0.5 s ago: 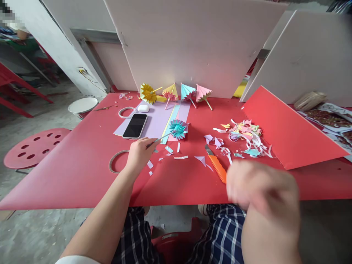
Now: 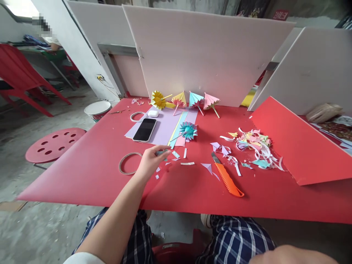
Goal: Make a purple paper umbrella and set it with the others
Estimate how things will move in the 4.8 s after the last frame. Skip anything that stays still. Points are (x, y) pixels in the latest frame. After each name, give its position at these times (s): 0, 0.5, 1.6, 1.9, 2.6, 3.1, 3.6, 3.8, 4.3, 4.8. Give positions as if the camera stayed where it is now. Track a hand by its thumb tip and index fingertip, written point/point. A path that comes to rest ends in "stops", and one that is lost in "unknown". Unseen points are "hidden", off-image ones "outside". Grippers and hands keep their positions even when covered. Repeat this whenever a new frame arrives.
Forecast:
light blue paper piece: (162, 155) (162, 155) (177, 171) (182, 172) (186, 178) stops
orange utility knife: (227, 177) (227, 177) (227, 177) (227, 177) (227, 177) (223, 171) (211, 185) stops
left hand: (171, 151)/(170, 148) (177, 168)/(175, 147) (178, 173)/(180, 174) (178, 170)/(177, 181) (188, 202)/(189, 184) (199, 211)/(194, 182) (194, 211)/(192, 182) (196, 214)/(194, 182) (197, 217)/(195, 182) (198, 216)/(195, 183)

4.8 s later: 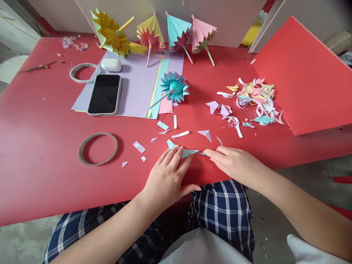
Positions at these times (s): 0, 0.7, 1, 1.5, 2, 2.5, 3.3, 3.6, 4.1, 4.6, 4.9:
light blue paper piece: (181, 152) (180, 152) (181, 152) (178, 151) (177, 152) (171, 156) (166, 156) stops
orange utility knife: (211, 155) (229, 159) (219, 155) (193, 152) (194, 148) (204, 149) (194, 146) (192, 148) stops
left hand: (201, 191)/(192, 156) (198, 190)/(191, 155) (193, 188)/(182, 152) (184, 181)/(179, 150) (179, 181)/(177, 154) (176, 174)/(176, 161) (169, 191)/(173, 160) (183, 201)/(178, 160) (187, 201)/(178, 159) (187, 199)/(178, 159) unknown
right hand: (215, 159)/(205, 152) (233, 163)/(225, 156) (223, 159)/(214, 151) (196, 154)/(190, 146) (198, 150)/(191, 144) (207, 151)/(199, 143) (203, 144)/(192, 145) (203, 145)/(192, 145) (200, 147)/(190, 149) (199, 144)/(188, 146) (201, 144)/(188, 146)

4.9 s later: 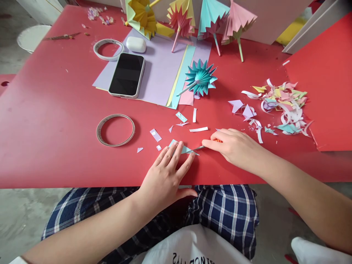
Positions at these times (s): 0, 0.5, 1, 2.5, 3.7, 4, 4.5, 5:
orange utility knife: (211, 144) (213, 144) (217, 144) (225, 154) (206, 159) stops
right hand: (220, 142)/(204, 143) (223, 142)/(208, 143) (228, 143)/(213, 143) (221, 152)/(216, 143) (208, 160)/(204, 153) (208, 161)/(203, 153) (210, 160)/(203, 151) (214, 163)/(206, 153)

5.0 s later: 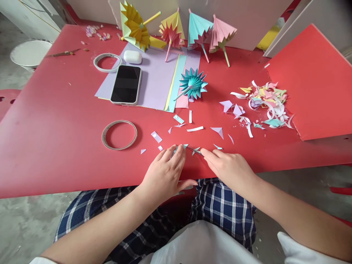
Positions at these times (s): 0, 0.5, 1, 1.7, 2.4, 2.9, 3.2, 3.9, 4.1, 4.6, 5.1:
light blue paper piece: (183, 148) (181, 156) (177, 146) (179, 145) (179, 144) (179, 144) (180, 143) (177, 152) (177, 151) (179, 146) (179, 146)
orange utility knife: (206, 156) (222, 162) (212, 151) (195, 155) (193, 155) (192, 154) (192, 152) (209, 161) (203, 162) (196, 154) (193, 154)
left hand: (197, 185)/(185, 151) (188, 167)/(178, 144) (188, 169)/(178, 147) (193, 171)/(186, 146) (190, 168)/(183, 151) (184, 160)/(184, 151) (182, 158)/(181, 154) (177, 158)/(176, 143) (172, 163)/(176, 151) (185, 177)/(180, 148) (185, 184)/(183, 153)
right hand: (211, 158)/(204, 150) (219, 154)/(214, 151) (209, 141)/(206, 134) (197, 160)/(193, 142) (196, 161)/(192, 142) (197, 161)/(191, 142) (198, 163)/(191, 143) (208, 161)/(205, 143) (203, 163)/(200, 142) (195, 157)/(191, 148) (193, 157)/(188, 151)

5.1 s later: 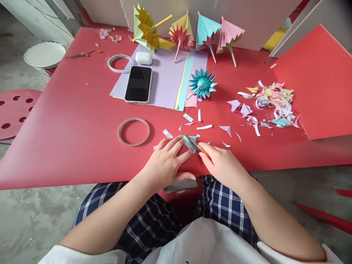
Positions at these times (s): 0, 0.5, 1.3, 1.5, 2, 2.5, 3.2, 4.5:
orange utility knife: (203, 151) (200, 149) (199, 148) (199, 148) (199, 149) (198, 149) (200, 150) (208, 161)
right hand: (204, 153)/(198, 148) (201, 151)/(195, 146) (201, 152)/(197, 144) (202, 154)/(197, 145) (200, 152)/(196, 145) (201, 153)/(197, 147) (203, 155)/(199, 149) (210, 162)/(205, 154)

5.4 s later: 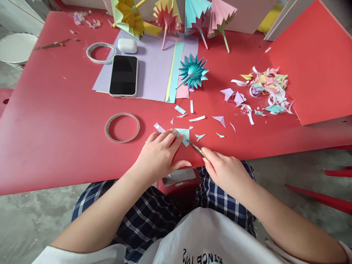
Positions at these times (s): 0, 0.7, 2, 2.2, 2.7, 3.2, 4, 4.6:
light blue paper piece: (184, 136) (183, 136) (179, 141) (182, 142) (183, 136) (183, 142) stops
orange utility knife: (205, 156) (210, 162) (213, 136) (227, 124) (237, 132) (211, 146) (194, 144) (193, 147)
left hand: (191, 166)/(185, 137) (190, 167)/(185, 137) (188, 167)/(184, 146) (196, 167)/(190, 144) (187, 157)/(182, 142) (181, 152)/(183, 138) (189, 161)/(181, 136) (191, 163)/(181, 137)
right hand: (207, 158)/(203, 150) (212, 164)/(207, 154) (210, 126)/(206, 124) (228, 115)/(226, 114) (237, 124)/(228, 122) (209, 146)/(204, 132) (195, 148)/(191, 135) (196, 154)/(193, 139)

